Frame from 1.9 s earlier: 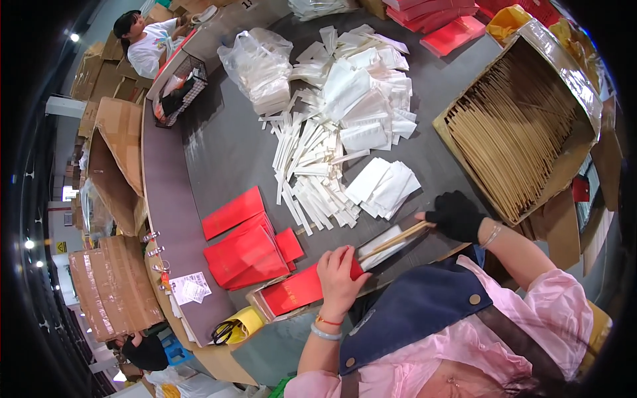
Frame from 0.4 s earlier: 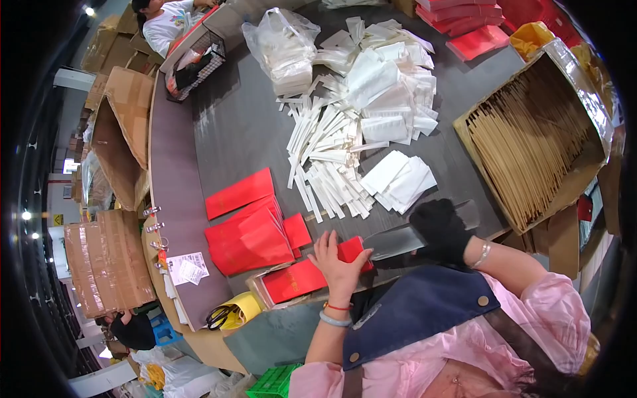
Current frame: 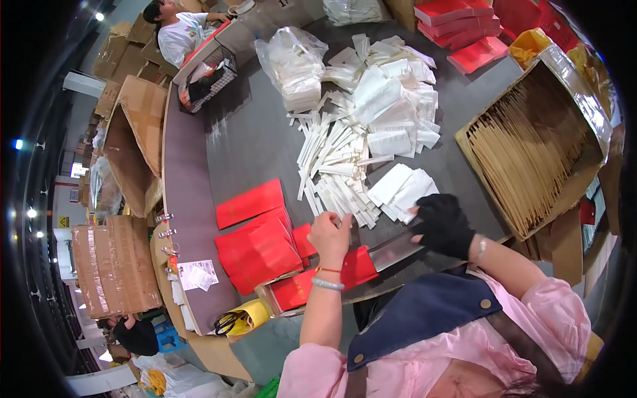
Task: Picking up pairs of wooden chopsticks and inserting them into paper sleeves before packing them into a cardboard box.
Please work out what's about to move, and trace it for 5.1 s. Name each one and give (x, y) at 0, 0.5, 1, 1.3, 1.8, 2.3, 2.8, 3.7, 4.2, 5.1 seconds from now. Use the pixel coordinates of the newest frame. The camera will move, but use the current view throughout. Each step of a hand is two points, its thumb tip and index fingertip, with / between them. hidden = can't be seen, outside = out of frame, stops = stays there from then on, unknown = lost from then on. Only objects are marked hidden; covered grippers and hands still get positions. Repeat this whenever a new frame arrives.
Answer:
metal insertion guide: (400, 249) (414, 241) (414, 241) (414, 241) (414, 241) (420, 236) (434, 223) (404, 247) (424, 238) (408, 243)
red paper sleeve: (320, 280) (320, 280) (320, 280) (327, 278) (337, 277) (333, 276) (261, 211) (250, 205) stops
red paper sleeve: hidden hidden hidden hidden hidden hidden (334, 272) (320, 280) (320, 279) (326, 277)
pair of wooden chopsticks: hidden hidden hidden (492, 165) (394, 244) hidden hidden hidden hidden hidden
folded white napkin: hidden hidden (384, 185) (403, 244) (399, 250) hidden hidden hidden hidden hidden
left hand: (349, 219)/(336, 220) (363, 214)/(354, 218) (384, 203)/(371, 198) (392, 256)/(387, 244) (393, 269)/(383, 240) (388, 268)/(392, 253) (282, 220)/(276, 210) (373, 260)/(340, 242) (374, 261)/(339, 242) (345, 200)/(338, 195)
right hand: (416, 242)/(413, 213) (534, 177)/(541, 164) (533, 175)/(536, 164) (522, 182)/(521, 174) (415, 248)/(410, 237) (415, 249)/(411, 226) (434, 242)/(438, 211) (407, 265)/(402, 235) (424, 259)/(422, 226) (499, 184)/(506, 166)

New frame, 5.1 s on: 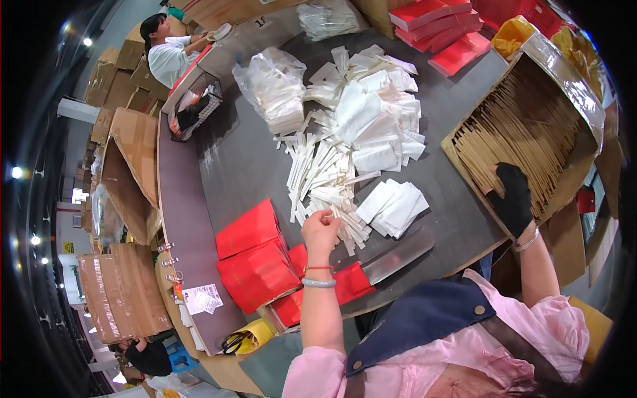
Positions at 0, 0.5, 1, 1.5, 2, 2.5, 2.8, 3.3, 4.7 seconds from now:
metal insertion guide: (398, 257) (398, 257) (398, 257) (398, 257) (408, 252) (414, 246) (402, 260) (409, 253) (409, 253)
red paper sleeve: (322, 295) (322, 295) (322, 295) (328, 296) (324, 295) (256, 275) (256, 275) (256, 275) hidden
pair of wooden chopsticks: hidden hidden (449, 185) (393, 255) hidden hidden hidden hidden hidden
folded white napkin: hidden (370, 204) (392, 251) (387, 263) hidden hidden hidden hidden hidden
left hand: (337, 218)/(330, 214) (365, 215)/(356, 209) (383, 262)/(375, 256) (384, 282)/(369, 254) (374, 282)/(378, 269) (370, 273)/(334, 258) (371, 274)/(336, 259) (350, 237)/(337, 232) (365, 217)/(355, 214)
right hand: (490, 189)/(495, 170) (529, 174)/(530, 164) (495, 198)/(493, 189) (421, 241)/(418, 237) (415, 267)/(408, 242) (422, 262)/(417, 232) (406, 274)/(399, 247) (460, 213)/(463, 188) (495, 191)/(495, 189)

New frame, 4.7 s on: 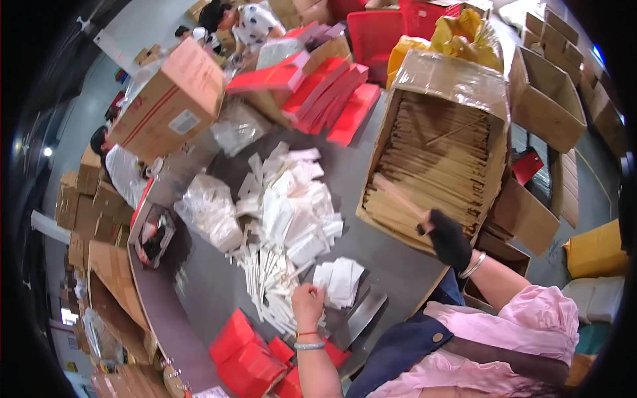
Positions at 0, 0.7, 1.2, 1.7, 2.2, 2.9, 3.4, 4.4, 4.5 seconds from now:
metal insertion guide: (362, 316) (362, 316) (362, 316) (362, 316) (360, 302) (344, 333) (360, 313) stops
red paper sleeve: (304, 376) (310, 369) (307, 370) (316, 362) (254, 359) (253, 362) (253, 362) hidden hidden
pair of wooden chopsticks: (403, 201) (354, 292) (369, 315) hidden hidden hidden hidden hidden hidden
pair of wooden chopsticks: hidden hidden hidden hidden hidden hidden hidden (356, 288) (356, 309)
folded white napkin: (321, 279) (364, 316) (360, 323) hidden hidden hidden hidden hidden hidden
left hand: (326, 292)/(316, 292) (358, 328)/(353, 328) (353, 351)/(331, 335) (362, 332)/(344, 315) (296, 349)/(286, 339) (337, 332)/(308, 328) (312, 309)/(311, 314) (355, 331)/(348, 324) (352, 336)/(333, 324)
right hand: (425, 226)/(423, 225) (394, 277)/(385, 272) (401, 285)/(397, 281) (363, 332)/(356, 320) (388, 306)/(375, 282) (361, 346)/(343, 322) (459, 195)/(460, 179) (394, 275)/(384, 271) (390, 288)/(377, 287)

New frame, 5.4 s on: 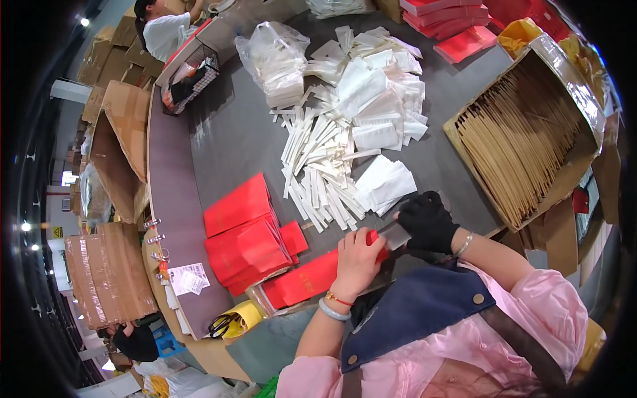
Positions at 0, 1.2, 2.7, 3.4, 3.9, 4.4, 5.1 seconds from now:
metal insertion guide: (402, 233) (419, 220) stops
red paper sleeve: (320, 275) (307, 270) hidden (341, 271) (345, 259) hidden hidden
left hand: (377, 259)/(382, 236) (336, 286)/(313, 263) unknown
right hand: (407, 248)/(401, 220) (342, 284)/(333, 268) (454, 220)/(448, 223) (439, 239)/(433, 238) (409, 259)/(409, 251) (534, 125)/(538, 119) (527, 98)/(531, 94)

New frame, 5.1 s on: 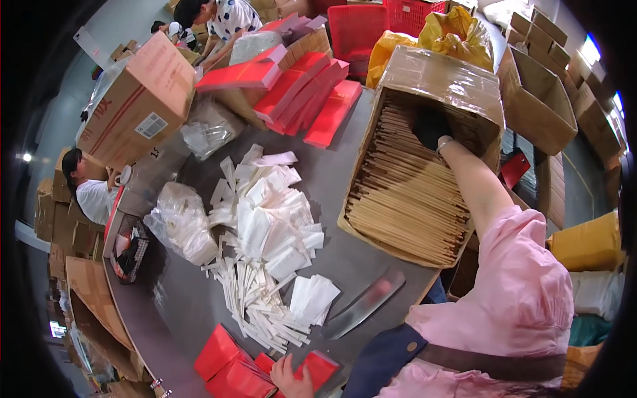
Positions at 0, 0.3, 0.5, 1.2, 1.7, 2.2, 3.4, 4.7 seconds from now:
metal insertion guide: (365, 304) (365, 304) (365, 304) (358, 309) (359, 329) (356, 337) (350, 333) (350, 333)
red paper sleeve: (311, 376) (310, 373) (304, 374) (302, 374) (298, 386) (301, 387) hidden hidden
left hand: (301, 365)/(285, 355) (309, 360)/(296, 351) (324, 353)/(310, 346) (322, 356)/(297, 353) (325, 360)/(300, 355) (331, 357)/(301, 355) (278, 336)/(274, 338) (283, 331)/(276, 333)
right hand: (413, 124)/(416, 115) (401, 173)/(410, 157) (395, 199)/(407, 171) (370, 318)/(354, 298) (373, 338)/(357, 323) (367, 343)/(351, 326) (458, 179)/(453, 177) (438, 197)/(437, 192)

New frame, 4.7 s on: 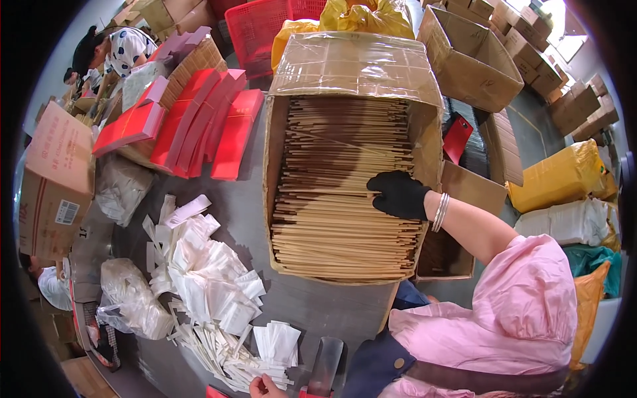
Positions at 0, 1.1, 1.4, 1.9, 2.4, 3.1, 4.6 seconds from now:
pair of wooden chopsticks: (333, 193) (456, 252) hidden hidden hidden hidden hidden
pair of wooden chopsticks: hidden hidden hidden hidden (327, 323) (329, 356) hidden
folded white napkin: hidden hidden hidden hidden (263, 339) (325, 364) hidden
left hand: (266, 376)/(260, 378) (272, 381)/(268, 381) (283, 387)/(278, 387) (291, 366)/(286, 366) (286, 348)/(272, 346) (332, 387)/(303, 387) (321, 383)/(287, 390)
right hand: (373, 200)/(371, 194) (471, 268)/(469, 256) (394, 224)/(390, 212) (374, 183)/(370, 171) (350, 313)/(343, 313) (345, 329)/(337, 329) (341, 384)/(317, 369)

